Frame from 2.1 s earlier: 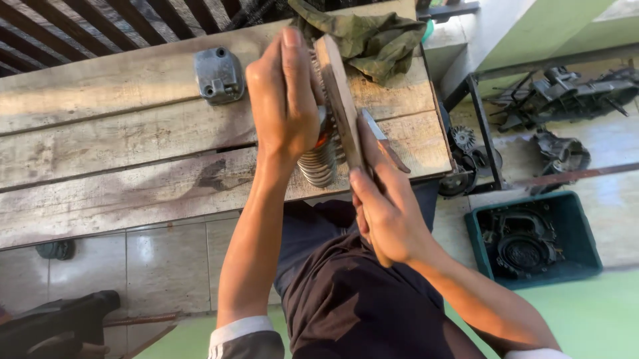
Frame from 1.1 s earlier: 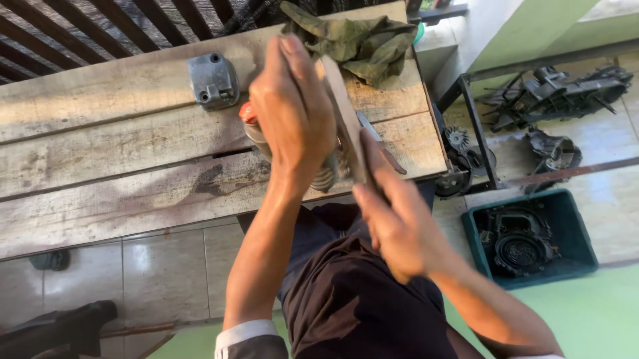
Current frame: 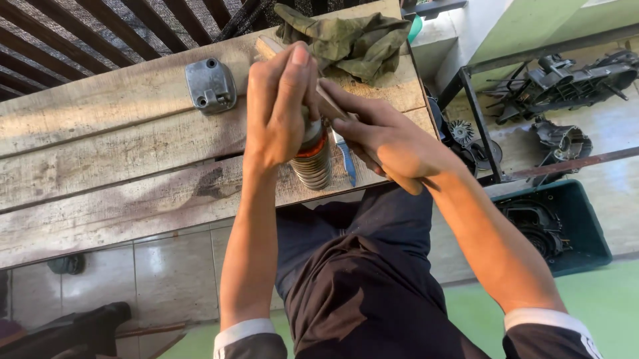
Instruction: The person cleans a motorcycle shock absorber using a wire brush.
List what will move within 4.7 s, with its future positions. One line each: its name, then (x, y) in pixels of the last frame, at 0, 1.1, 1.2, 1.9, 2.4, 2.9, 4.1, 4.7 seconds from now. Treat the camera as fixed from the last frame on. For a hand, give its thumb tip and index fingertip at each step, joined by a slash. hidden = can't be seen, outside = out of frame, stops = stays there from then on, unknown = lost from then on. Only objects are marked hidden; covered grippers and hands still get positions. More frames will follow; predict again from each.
coil-spring shock absorber with orange ring: (310, 152) (293, 149) (303, 152) (292, 149) (311, 165) (324, 165) (294, 146) (301, 152)
wooden-handled wire brush: (329, 106) (321, 131) (334, 134) (397, 180) (370, 175) (346, 135) (367, 180) (325, 133)
left hand: (294, 49)/(305, 99) (255, 55)/(276, 94) (278, 56)/(296, 96) (278, 92)/(271, 83) (315, 113)/(306, 92) (308, 82)/(314, 101) (259, 82)/(274, 78) (265, 92)/(280, 93)
right hand: (336, 130)/(317, 86) (324, 175)/(331, 119) (333, 186)/(343, 127) (407, 212)/(410, 167) (385, 214)/(380, 168) (355, 167)/(354, 116) (374, 221)/(379, 176) (329, 181)/(342, 128)

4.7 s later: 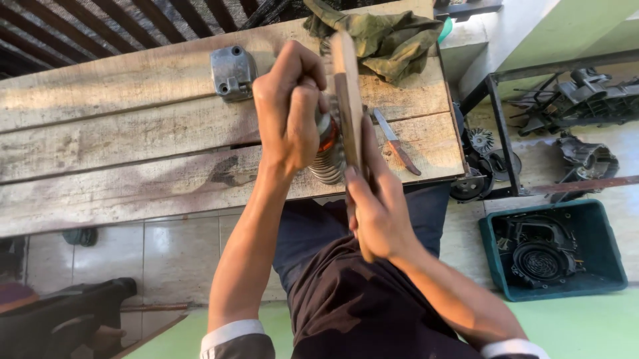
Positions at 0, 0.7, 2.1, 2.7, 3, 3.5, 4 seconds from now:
wooden-handled wire brush: (350, 125) (355, 112) (375, 157) (343, 135) (350, 120) (356, 139) (358, 146)
left hand: (296, 76)/(310, 79) (291, 60)/(306, 59) (310, 69)/(324, 64) (299, 67)/(313, 68) (307, 59)/(322, 64) (312, 69)/(328, 72) (308, 60)/(325, 60)
right hand: (350, 174)/(368, 120) (360, 155)/(378, 108) (367, 207)/(391, 157) (337, 194)/(359, 139) (341, 181)/(368, 128) (355, 198)/(381, 145) (355, 197)/(373, 145)

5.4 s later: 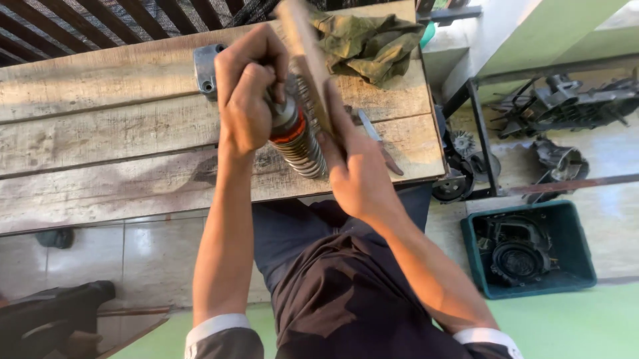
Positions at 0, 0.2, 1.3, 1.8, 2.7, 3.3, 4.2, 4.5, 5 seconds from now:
coil-spring shock absorber with orange ring: (291, 132) (285, 135) (287, 135) (317, 148) (306, 137) (314, 145) (308, 137) (318, 154) (294, 126)
wooden-handled wire brush: (316, 80) (344, 80) (358, 153) (339, 114) (332, 124) (346, 132) (376, 156) (352, 122) (406, 170)
left hand: (267, 76)/(280, 77) (248, 76)/(263, 73) (256, 80)/(268, 82) (294, 85)/(310, 86) (278, 78)/(291, 79) (297, 84)/(311, 87) (284, 73)/(300, 76) (317, 78)/(326, 82) (283, 55)/(293, 63)
right hand: (317, 130)/(324, 73) (339, 140)/(355, 92) (357, 211)/(379, 154) (333, 177)/(361, 128) (322, 186)/(355, 135) (337, 188)/(364, 135) (370, 208)/(380, 159) (348, 179)/(372, 130) (405, 217)/(418, 170)

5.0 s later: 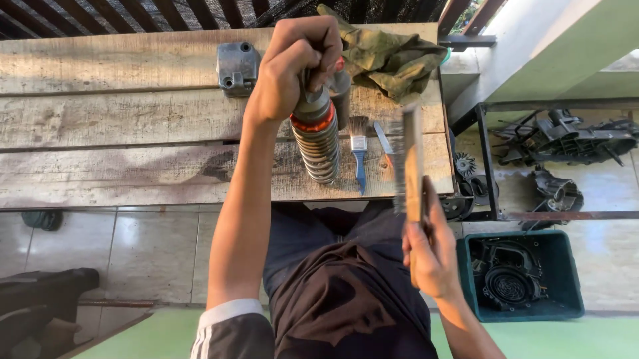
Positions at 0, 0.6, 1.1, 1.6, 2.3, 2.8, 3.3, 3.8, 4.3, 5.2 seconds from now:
coil-spring shock absorber with orange ring: (315, 125) (341, 130) (334, 129) (322, 130) (325, 131) (322, 131) (314, 136) (326, 136) (318, 144) (325, 139)
wooden-handled wire brush: (413, 182) (410, 184) (414, 158) (397, 171) (390, 140) (383, 142) (397, 147) (387, 144) (445, 145) (387, 147)
left hand: (314, 54)/(321, 63) (372, 74)/(371, 80) (355, 69)/(355, 78) (329, 72)/(336, 78) (335, 85)/(333, 95) (335, 77)/(331, 91) (305, 84)/(305, 95) (333, 97)/(333, 107) (315, 86)/(321, 97) (331, 97)/(334, 109)
right hand: (409, 227)/(424, 182) (417, 200)/(426, 167) (420, 179)/(419, 146) (415, 168)/(417, 143) (397, 144)/(428, 113) (398, 142)/(424, 128) (407, 150)/(430, 130) (402, 148)/(419, 125) (452, 146)/(474, 130) (400, 153)/(420, 127)

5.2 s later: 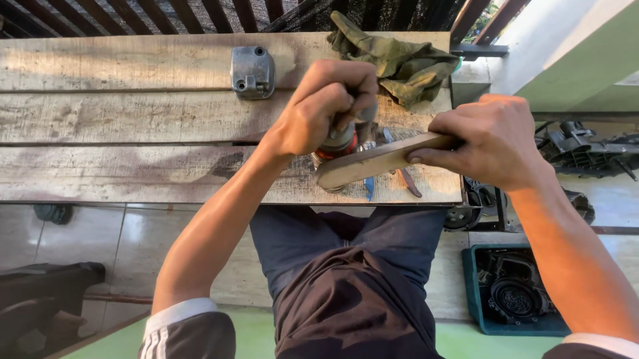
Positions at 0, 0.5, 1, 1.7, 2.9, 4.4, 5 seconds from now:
coil-spring shock absorber with orange ring: (336, 146) (321, 151) (343, 149) (321, 140) (319, 143) (327, 145) (328, 142)
wooden-handled wire brush: (397, 155) (474, 142) (403, 160) (464, 141) (456, 144) (366, 243) (285, 218)
left hand: (345, 104)/(347, 116) (317, 91)/(318, 107) (354, 103)/(353, 115) (320, 84)/(324, 98) (315, 74)/(318, 90) (324, 87)/(321, 103) (330, 87)/(332, 104)
right hand: (409, 161)/(431, 136) (481, 146)/(501, 139) (417, 165)/(444, 140) (478, 145)/(501, 137) (468, 132)/(478, 143) (371, 203)/(373, 173) (330, 193)/(325, 152)

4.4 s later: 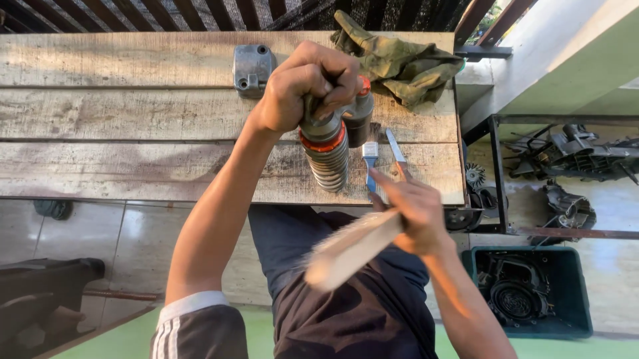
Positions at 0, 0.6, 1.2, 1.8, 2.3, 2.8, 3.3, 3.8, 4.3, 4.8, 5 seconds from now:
coil-spring shock absorber with orange ring: (324, 143) (326, 139) (327, 146) (327, 149) (325, 147) (344, 152) (325, 139) (339, 149) (328, 137) (319, 136) (315, 145)
wooden-handled wire brush: (364, 241) (283, 216) (298, 201) (309, 216) (409, 158) (393, 186) (357, 255) (376, 150) (365, 144) (362, 250) (417, 209)
left hand: (321, 84)/(319, 100) (327, 84)/(329, 101) (327, 93)/(327, 109) (323, 103)/(324, 116) (316, 98)/(320, 110) (349, 104)/(355, 113) (311, 79)/(319, 88) (333, 99)/(340, 107) (322, 87)/(332, 93) (303, 78)/(306, 90) (297, 99)/(298, 110)
right hand: (370, 201)/(371, 171) (329, 191)/(323, 149) (340, 184)/(340, 153) (339, 191)/(329, 161) (393, 197)/(420, 158) (396, 236)/(407, 180) (379, 302)/(376, 246) (376, 200)/(376, 162) (370, 196)/(377, 147) (392, 290)/(389, 249) (420, 259)/(424, 210)

